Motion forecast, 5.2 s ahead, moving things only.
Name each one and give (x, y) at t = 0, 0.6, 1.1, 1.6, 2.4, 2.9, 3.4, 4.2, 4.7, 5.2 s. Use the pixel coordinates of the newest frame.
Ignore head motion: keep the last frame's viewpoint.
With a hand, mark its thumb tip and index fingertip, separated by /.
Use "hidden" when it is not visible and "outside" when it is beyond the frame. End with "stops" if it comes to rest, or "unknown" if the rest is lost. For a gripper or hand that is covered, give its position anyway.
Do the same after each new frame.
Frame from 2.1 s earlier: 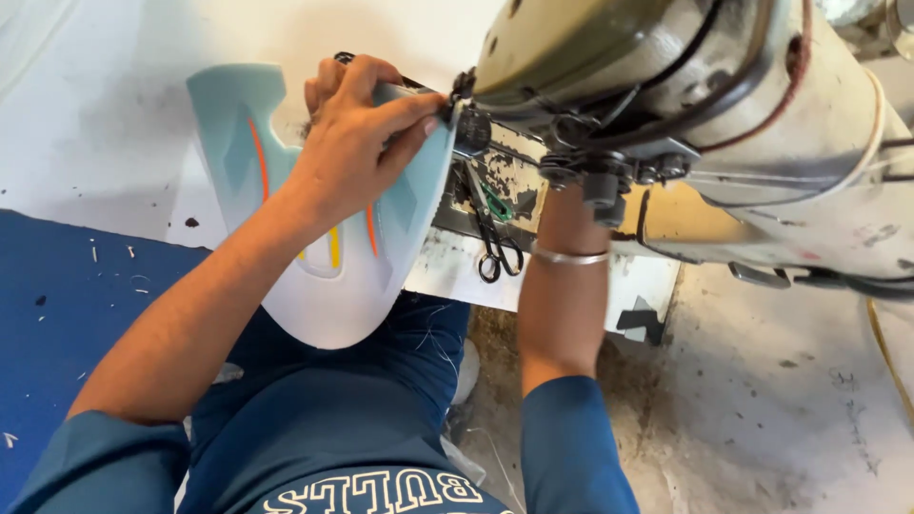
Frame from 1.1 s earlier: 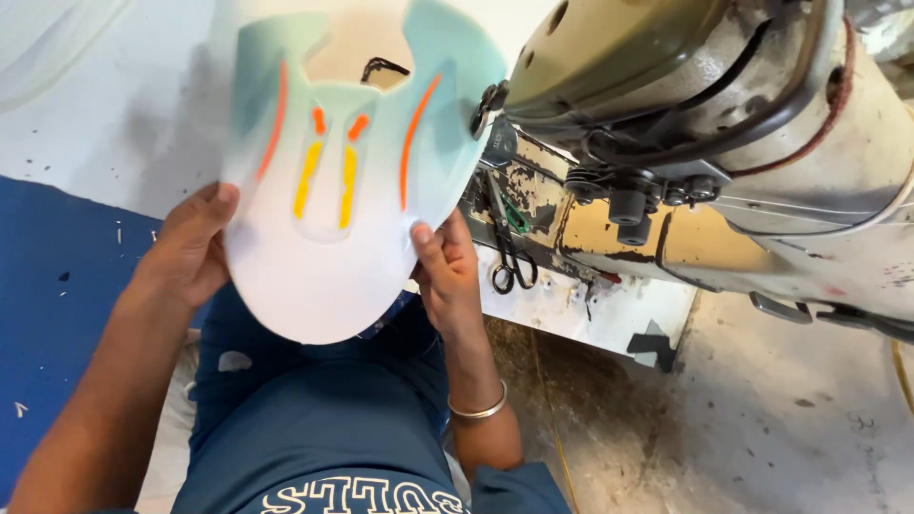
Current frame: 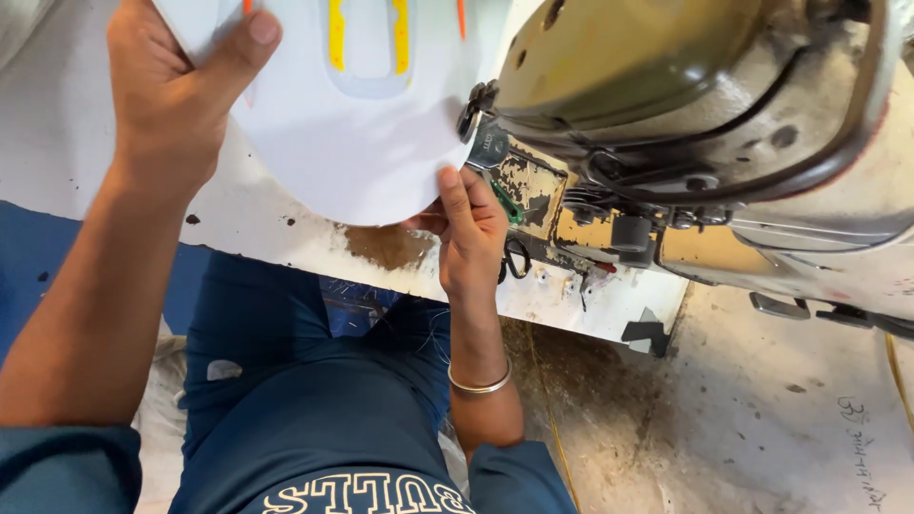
teal and white shoe upper: (368, 43) (300, 37) (290, 138) (329, 124) (374, 60) (414, 66) (383, 53) stops
black-handled scissors: (511, 251) (511, 251) (511, 251) (511, 251) (511, 251) (533, 210) (551, 176) (536, 243) stops
left hand: (267, 34)/(257, 27) (238, 136)/(233, 158) (336, 281)/(344, 250) (296, 295)/(287, 261) (383, 172)/(379, 99) (393, 87)/(386, 26) outside outside unknown
right hand: (455, 176)/(433, 165) (459, 165)/(432, 184) (435, 189)/(418, 172) (441, 183)/(423, 163) (449, 176)/(423, 157) (476, 183)/(477, 173) (529, 175)/(547, 165) (406, 340)/(407, 325) (497, 320)/(500, 315) (368, 276)/(370, 239)

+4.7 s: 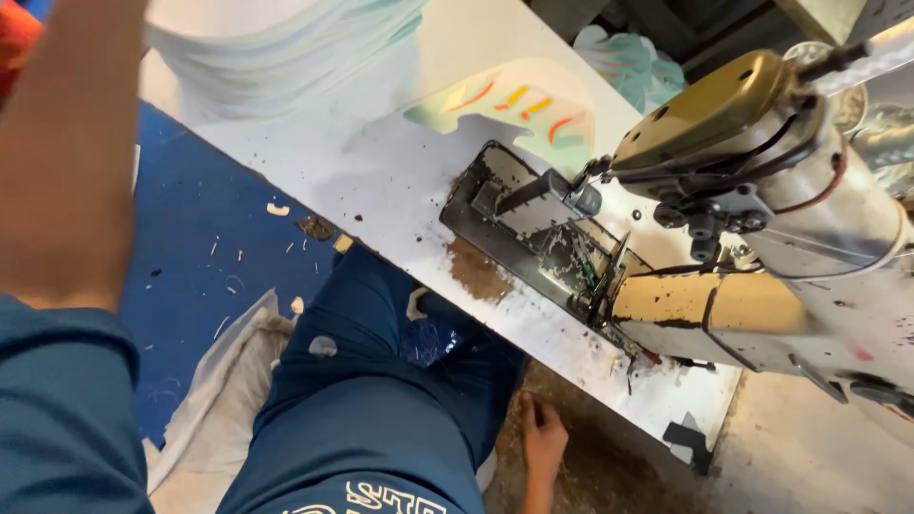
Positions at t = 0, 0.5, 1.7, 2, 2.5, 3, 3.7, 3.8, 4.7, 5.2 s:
teal and white shoe upper: hidden hidden (476, 276) (471, 275) (463, 268) (457, 259) (428, 249) (432, 239) (502, 162) (478, 152)
right hand: (529, 398)/(531, 396) (462, 305)/(464, 282) (621, 317)/(635, 306) (703, 381)/(746, 399) (658, 325)/(671, 325) (581, 260)/(572, 259) (499, 292)/(503, 263) (499, 287)/(503, 259) (521, 261)/(509, 249) (532, 258)/(511, 265)

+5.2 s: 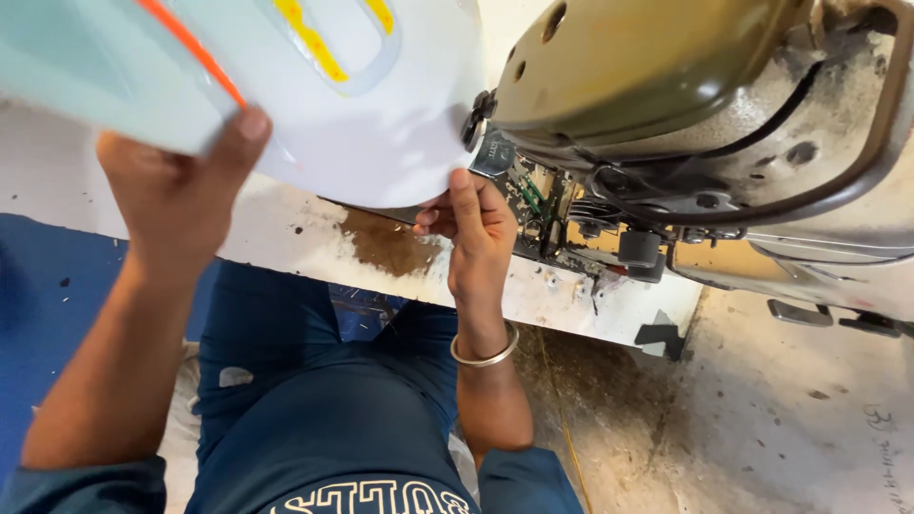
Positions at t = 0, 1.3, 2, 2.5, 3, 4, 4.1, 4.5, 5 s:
teal and white shoe upper: (321, 36) (352, 82) (410, 59) outside stops
teal and white shoe upper: hidden hidden hidden hidden outside (350, 286) (345, 290) (334, 274) (328, 266)
left hand: (261, 132)/(248, 137) (360, 247)/(348, 200) (395, 129)/(385, 68) unknown
right hand: (467, 179)/(443, 191) (453, 190)/(435, 166) (457, 181)/(429, 179) (456, 241)/(436, 242) (402, 244)/(392, 233) (451, 211)/(429, 201) (482, 219)/(483, 196) (724, 300)/(759, 308) (672, 251)/(711, 255)

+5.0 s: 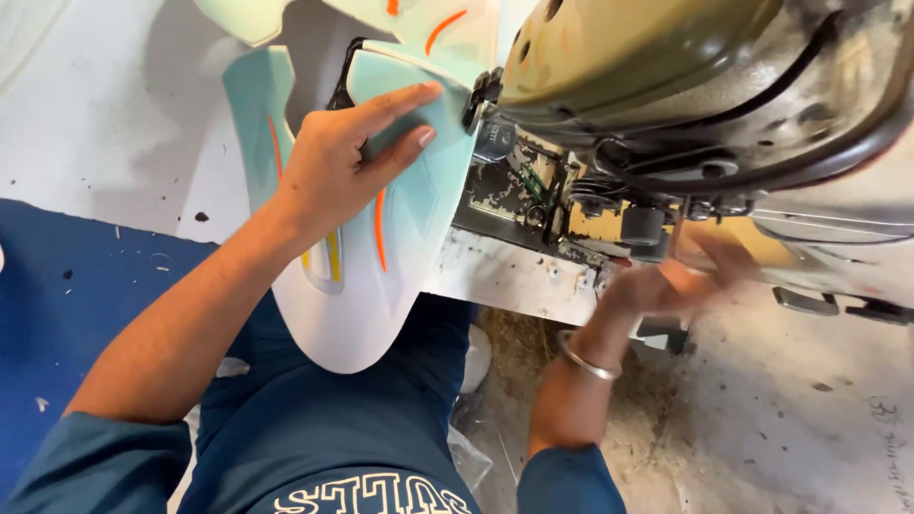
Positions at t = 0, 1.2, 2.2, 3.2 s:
teal and white shoe upper: (331, 243) (306, 186) (363, 63) (265, 147)
left hand: (426, 141)/(434, 91) (239, 200)/(242, 171) (257, 79)/(244, 32) (330, 269)/(315, 211)
right hand: (676, 236)/(715, 240) (414, 235)/(401, 198) (448, 192)/(421, 177) (446, 185)/(409, 186)

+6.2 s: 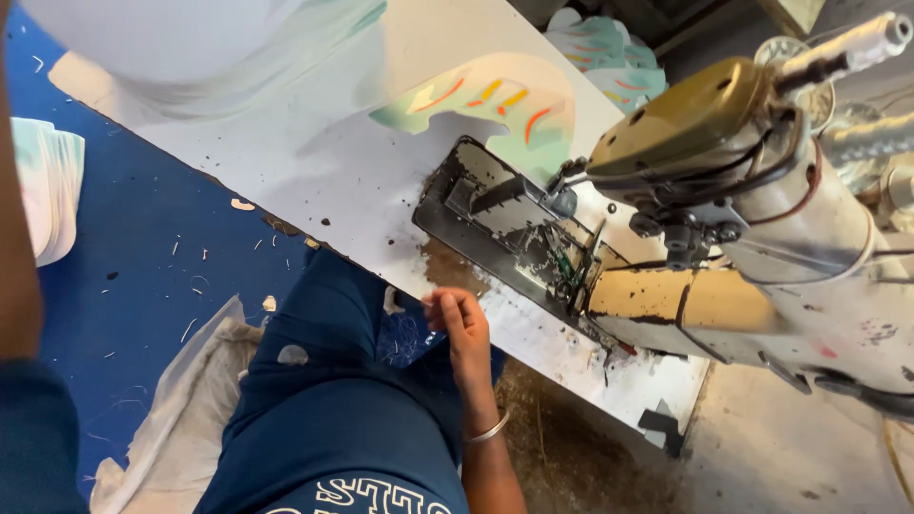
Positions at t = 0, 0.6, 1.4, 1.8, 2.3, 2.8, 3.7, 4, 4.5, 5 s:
teal and white shoe upper: (497, 100) (497, 100) (497, 100) (497, 100) (550, 134) hidden hidden hidden hidden hidden
teal and white shoe upper: (164, 29) (424, 301) (415, 300) (413, 292) (411, 292) (390, 275) (435, 191) (457, 172) (466, 163) (407, 168)
left hand: (108, 56)/(79, 31) (459, 269)/(437, 211) (506, 229)/(516, 205) (505, 233)/(519, 205) (497, 233)/(511, 206) (365, 240)/(322, 202) (410, 202)/(412, 164) (414, 167)/(406, 145) (419, 174)/(410, 165) (399, 246)/(394, 234)
right hand: (450, 300)/(435, 294) (517, 272)/(498, 265) (725, 381)/(762, 390) (727, 395)/(750, 407) (548, 153)/(576, 123) (487, 291)/(483, 267) (509, 268)/(493, 245) (518, 260)/(499, 242) (527, 256)/(497, 260) (521, 255)/(491, 263)

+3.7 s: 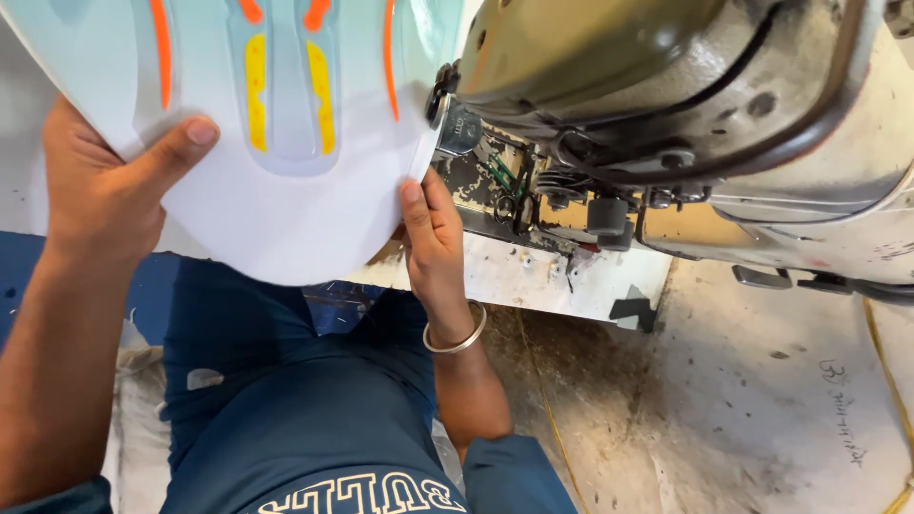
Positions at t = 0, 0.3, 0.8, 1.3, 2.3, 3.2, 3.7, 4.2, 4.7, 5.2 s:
teal and white shoe upper: (288, 97) (314, 56) (317, 39) (224, 72) (293, 101) (370, 86) outside stops
teal and white shoe upper: hidden hidden hidden hidden hidden hidden hidden outside (294, 271) (315, 288)
left hand: (213, 138)/(193, 70) (205, 73)/(181, 36) (207, 86)/(193, 74) (232, 207)/(222, 190) (324, 276)/(306, 225) (352, 115)/(330, 38) unknown
right hand: (415, 187)/(392, 156) (425, 172)/(399, 151) (435, 163)/(400, 178) (427, 164)/(393, 183) (420, 182)/(396, 159) (420, 173)/(386, 178) (425, 223)/(399, 226) (366, 243)/(355, 230) (426, 210)/(409, 205) (425, 192)/(402, 193)

